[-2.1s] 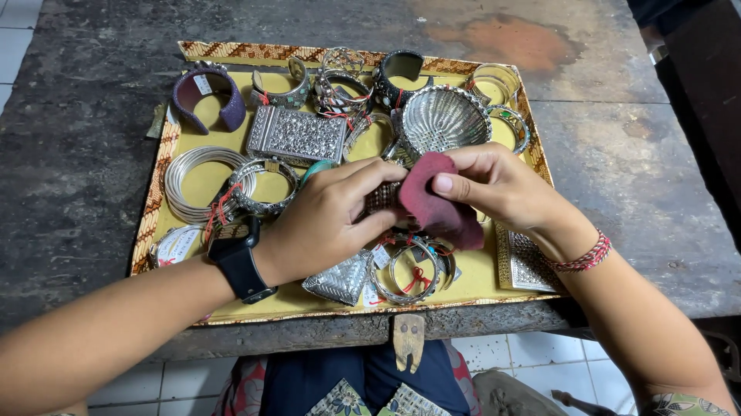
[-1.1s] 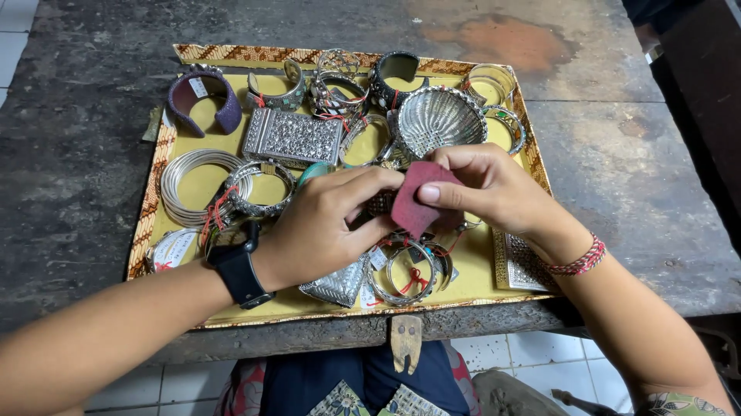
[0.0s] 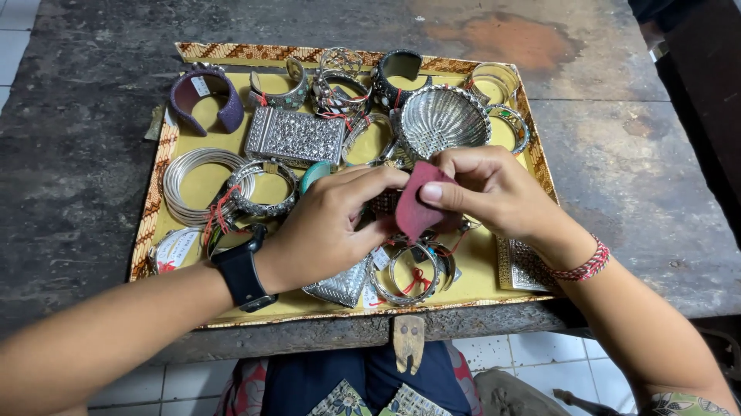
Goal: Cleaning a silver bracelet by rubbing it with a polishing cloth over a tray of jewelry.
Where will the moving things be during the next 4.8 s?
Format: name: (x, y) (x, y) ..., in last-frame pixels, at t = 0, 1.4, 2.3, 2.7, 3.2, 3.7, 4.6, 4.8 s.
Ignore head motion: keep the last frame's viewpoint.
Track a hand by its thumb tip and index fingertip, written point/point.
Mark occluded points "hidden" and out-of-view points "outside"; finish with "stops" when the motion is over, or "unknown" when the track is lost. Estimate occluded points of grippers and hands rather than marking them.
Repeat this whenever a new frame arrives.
silver beaded bracelet watch: (386, 201) (383, 201) (401, 178) (400, 178) (399, 177) (399, 182) (395, 186) (397, 177)
maroon polishing cloth: (425, 202) (429, 195) (481, 156) (501, 151) (487, 164) (442, 191) (435, 187) (453, 166)
left hand: (399, 220)/(415, 187) (406, 219)/(408, 190) (398, 200)/(394, 173) (399, 200)/(395, 175) (398, 199)/(395, 173) (403, 204)/(394, 182) (404, 203)/(400, 183) (396, 193)/(394, 169)
right hand: (425, 193)/(460, 205) (427, 178)/(436, 204) (492, 130)/(476, 117) (512, 115)/(498, 133) (487, 161)/(478, 163) (422, 195)/(421, 161) (423, 180)/(435, 182) (442, 161)/(423, 154)

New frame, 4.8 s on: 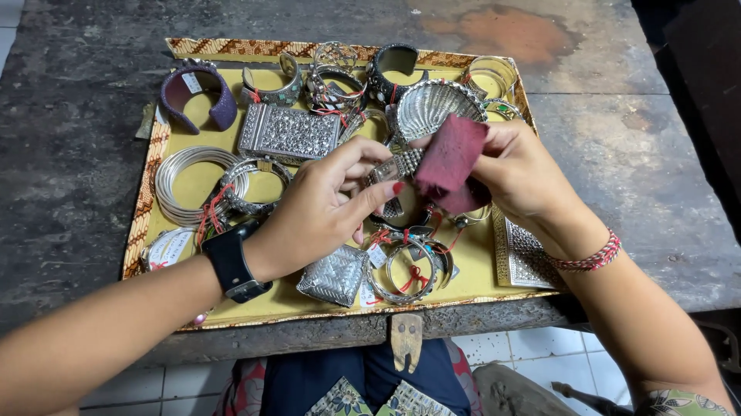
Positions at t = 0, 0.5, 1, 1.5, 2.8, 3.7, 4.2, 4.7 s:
silver beaded bracelet watch: (395, 173) (398, 144) (396, 144) (401, 147) (417, 185) (405, 191) (402, 197) (402, 191)
maroon polishing cloth: (452, 162) (443, 173) (441, 174) (445, 171) (472, 197) (444, 208) (443, 199) (433, 200)
left hand: (394, 190)/(392, 166) (381, 165)/(376, 155) (379, 165)/(379, 154) (380, 173)/(385, 155) (380, 197)/(398, 163) (398, 218)/(412, 192) (394, 213)/(402, 185) (397, 205)/(395, 189)
right hand: (441, 157)/(421, 150) (449, 180)/(420, 132) (443, 167)/(422, 140) (447, 165)/(429, 144) (469, 192)/(455, 189) (429, 203)/(463, 202) (432, 186)/(419, 181) (429, 181)/(425, 177)

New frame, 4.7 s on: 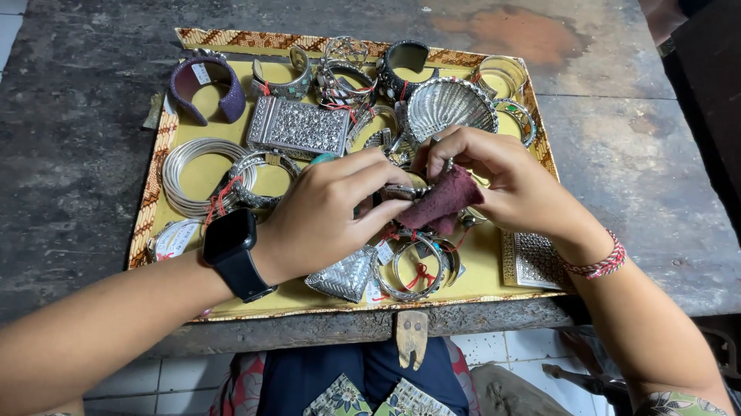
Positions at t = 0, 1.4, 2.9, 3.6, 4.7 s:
silver beaded bracelet watch: (411, 190) (407, 191) (400, 180) (398, 177) (414, 150)
maroon polishing cloth: (442, 200) (456, 182) (442, 194) (436, 195) (476, 125)
left hand: (406, 204)/(404, 187) (391, 206)/(400, 213) (404, 211)/(402, 215) (397, 205)/(388, 230) (399, 185)/(389, 176)
right hand: (439, 180)/(435, 176) (445, 174)/(441, 160) (430, 174)/(457, 182) (437, 176)/(435, 174) (484, 110)/(469, 117)

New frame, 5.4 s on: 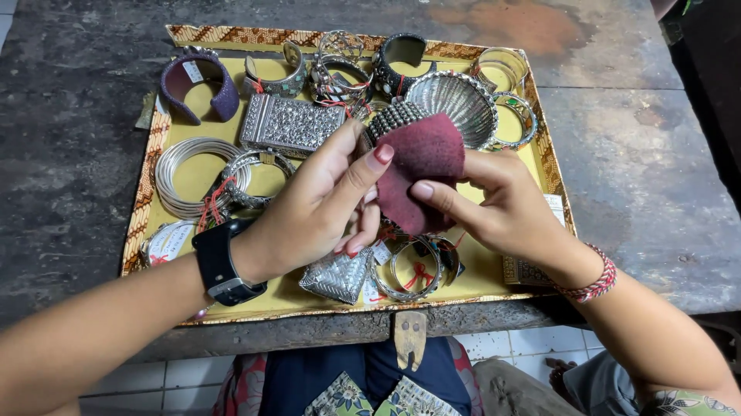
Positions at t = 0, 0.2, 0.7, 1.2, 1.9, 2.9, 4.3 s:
silver beaded bracelet watch: (396, 119) (399, 128) (427, 166) (434, 185) (431, 196) (444, 235) (443, 197)
maroon polishing cloth: (419, 171) (424, 173) (442, 186) (436, 160) (433, 161) (442, 192) (458, 201)
left hand: (389, 157)/(387, 169) (391, 166)/(401, 158) (400, 194)/(405, 158) (396, 195)/(415, 151) (391, 196)/(416, 159) (409, 229)/(434, 193) (414, 201)/(434, 212)
right hand: (419, 196)/(405, 169) (412, 198)/(403, 186) (439, 180)/(420, 152) (430, 170)/(441, 165) (413, 199)/(400, 138) (411, 231)/(401, 205) (442, 188)/(421, 151)

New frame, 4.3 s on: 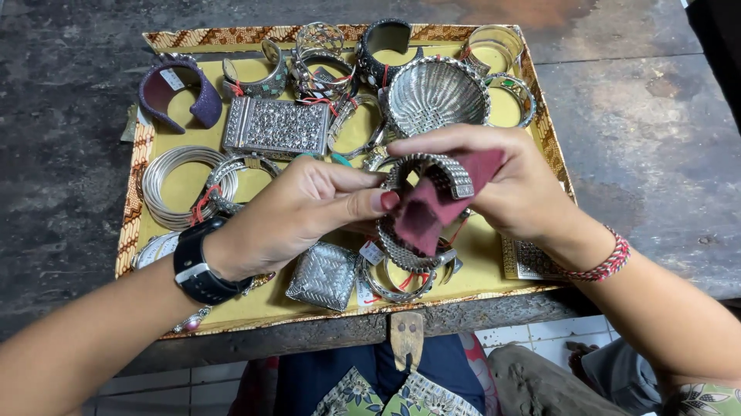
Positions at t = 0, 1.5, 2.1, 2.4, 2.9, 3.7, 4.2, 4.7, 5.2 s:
silver beaded bracelet watch: (424, 196) (418, 206) (420, 209) (419, 203) (417, 205) (387, 145) (396, 172) (394, 169) (395, 159)
maroon polishing cloth: (442, 199) (432, 196) (434, 195) (436, 190) (437, 190) (468, 122) (451, 160) (451, 166) (449, 158)
left hand: (389, 205)/(416, 213) (389, 207)/(424, 184) (395, 222)/(420, 188) (386, 210)/(420, 182) (389, 207)/(423, 209) (358, 165)/(368, 125) (382, 196)/(382, 152) (379, 193)/(382, 146) (373, 183)/(372, 136)
right hand: (423, 186)/(401, 148) (423, 179)/(431, 169) (413, 208)/(424, 177) (419, 169)/(418, 164) (409, 184)/(408, 158) (475, 120)/(460, 80) (432, 161)/(424, 129) (433, 163)/(429, 135) (432, 157)/(420, 124)

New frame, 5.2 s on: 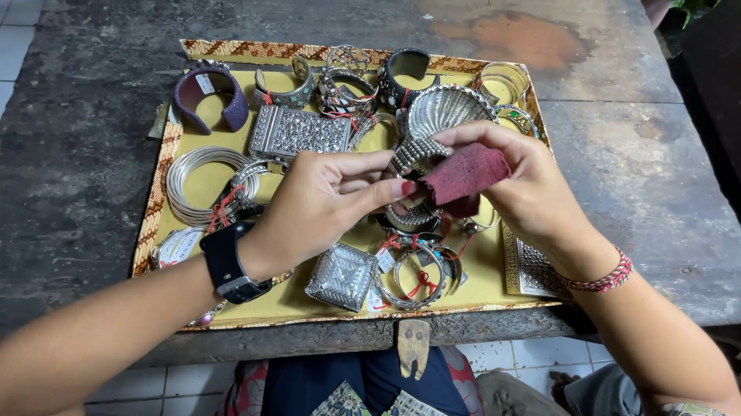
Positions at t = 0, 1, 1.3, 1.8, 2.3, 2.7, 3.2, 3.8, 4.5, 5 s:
silver beaded bracelet watch: (417, 173) (415, 166) (416, 169) (419, 169) (423, 170) (428, 195) (422, 203) (408, 196) (419, 191) (419, 205)
maroon polishing cloth: (464, 177) (454, 178) (456, 177) (456, 177) (474, 188) (480, 189) (479, 204) (470, 193) (474, 195) (477, 204)
left hand: (400, 193)/(398, 151) (394, 183)/(402, 149) (399, 188)/(401, 147) (396, 186)/(396, 146) (399, 187)/(400, 144) (411, 218)/(420, 175) (410, 224)/(421, 183) (404, 218)/(417, 177) (412, 217)/(412, 177) (418, 229)/(425, 185)
right hand: (449, 175)/(440, 144) (449, 172)/(439, 139) (448, 168)/(441, 155) (454, 171)/(445, 147) (461, 176)/(457, 161) (478, 181)/(470, 185) (489, 183)/(467, 211) (466, 176)/(456, 199) (478, 196)/(453, 194) (476, 208)/(457, 221)

